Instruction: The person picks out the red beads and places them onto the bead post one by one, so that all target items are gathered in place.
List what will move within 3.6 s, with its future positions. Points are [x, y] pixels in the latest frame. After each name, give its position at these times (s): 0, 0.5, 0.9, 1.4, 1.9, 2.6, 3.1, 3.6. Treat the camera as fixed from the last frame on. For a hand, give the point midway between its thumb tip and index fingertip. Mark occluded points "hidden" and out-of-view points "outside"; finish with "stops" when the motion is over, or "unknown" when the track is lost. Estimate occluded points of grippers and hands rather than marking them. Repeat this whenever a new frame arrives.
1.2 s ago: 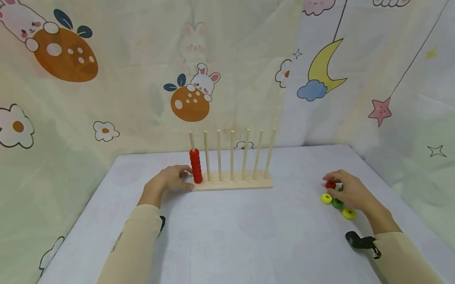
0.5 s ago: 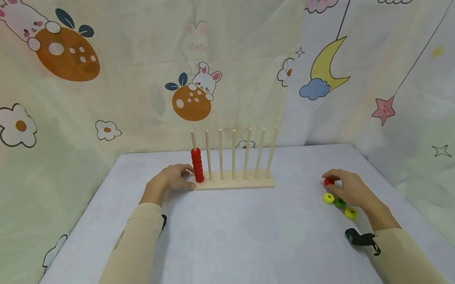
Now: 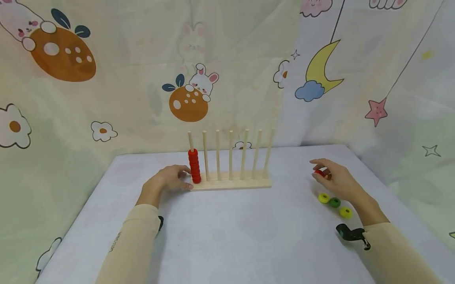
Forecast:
red wooden bead: [319, 173] [305, 165] [298, 160] [282, 156] [262, 153] [228, 149] [204, 134] [197, 128]
right hand: [315, 172] [303, 168] [296, 163] [280, 159] [259, 156] [227, 152] [204, 138] [196, 132]

